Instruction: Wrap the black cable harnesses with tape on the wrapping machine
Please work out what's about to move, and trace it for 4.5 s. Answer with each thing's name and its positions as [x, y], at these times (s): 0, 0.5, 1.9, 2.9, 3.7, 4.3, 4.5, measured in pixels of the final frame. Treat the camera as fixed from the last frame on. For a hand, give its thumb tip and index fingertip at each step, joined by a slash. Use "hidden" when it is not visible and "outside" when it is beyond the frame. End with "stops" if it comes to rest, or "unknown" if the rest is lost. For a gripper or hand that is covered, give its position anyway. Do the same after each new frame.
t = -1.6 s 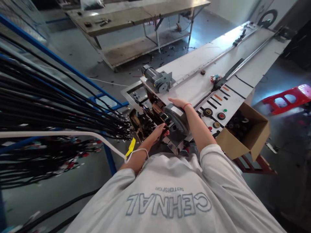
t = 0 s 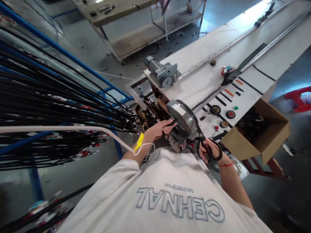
black scissors: [207, 147] [215, 133] [205, 119] stops
black cable harness: [170, 124] hidden [163, 132] [172, 123] [168, 120] [166, 130] [167, 134]
right hand: [205, 137]/[205, 151] [213, 126]/[210, 136] [232, 111]/[235, 109] [192, 114]/[189, 121] [174, 125]/[172, 125] [171, 126]/[169, 118] [210, 121]/[216, 117]

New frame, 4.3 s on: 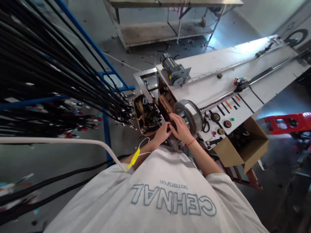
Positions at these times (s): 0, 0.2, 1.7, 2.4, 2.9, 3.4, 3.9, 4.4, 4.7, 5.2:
black cable harness: [170, 126] [167, 130] [157, 134] [158, 133] [168, 129] [172, 128] [163, 131] stops
left hand: [171, 131]/[171, 128] [167, 135]/[165, 135] [152, 141]/[150, 142] [155, 136]/[155, 138] [167, 129]/[166, 132] [174, 126]/[171, 132] [164, 141]/[160, 141] unknown
right hand: [178, 123]/[177, 115] [211, 126]/[216, 124] [216, 132]/[219, 140] [216, 132]/[220, 140] [216, 132]/[220, 140] [216, 132]/[220, 140] [216, 132]/[219, 139] stops

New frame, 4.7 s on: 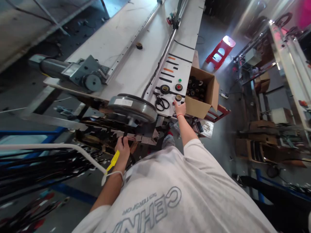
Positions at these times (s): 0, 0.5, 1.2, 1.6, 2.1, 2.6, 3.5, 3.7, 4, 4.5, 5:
black cable harness: [123, 138] [124, 140] [124, 141] [128, 133] [130, 132] [124, 149] [129, 129] [127, 126] [127, 137] [126, 144] [131, 136]

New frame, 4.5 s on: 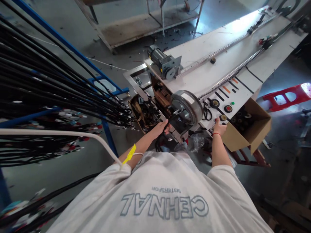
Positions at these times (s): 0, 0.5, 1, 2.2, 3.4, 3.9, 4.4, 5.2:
black cable harness: [164, 129] [170, 126] [167, 128] [169, 122] [171, 105] [170, 108] [172, 112] [167, 109]
left hand: [169, 119]/[171, 128] [174, 113]/[174, 124] [169, 127]/[170, 129] [172, 115]/[175, 121] [175, 106]/[170, 110] [172, 106]/[167, 109] [173, 108]/[170, 111] [168, 107]/[166, 112]
right hand: [218, 118]/[222, 125] [217, 118]/[223, 125] [220, 118]/[223, 125] [218, 117]/[229, 117] unknown

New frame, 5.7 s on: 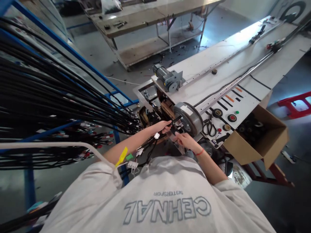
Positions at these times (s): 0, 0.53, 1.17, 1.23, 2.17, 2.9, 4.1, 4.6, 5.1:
black cable harness: [171, 124] [172, 134] [170, 143] [170, 143] [167, 137] [169, 146] [158, 149] [44, 208] outside
left hand: [175, 120]/[170, 127] [170, 138]/[173, 138] [187, 126]/[186, 130] [187, 129]/[184, 134] [159, 146]/[161, 145] [169, 153]/[163, 158] [156, 139]/[161, 152] unknown
right hand: [178, 130]/[178, 138] [172, 127]/[173, 129] [155, 165]/[160, 164] [157, 167]/[162, 165] [183, 119]/[185, 122] [174, 128]/[176, 135] unknown

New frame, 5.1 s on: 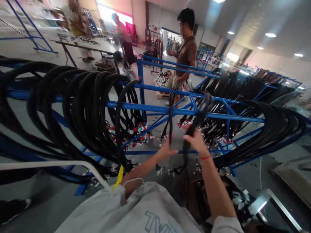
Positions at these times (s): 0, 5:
bunch of black cable harnesses: [270, 129] [209, 120]
right hand: [187, 136]/[189, 128] [253, 126]/[248, 132]

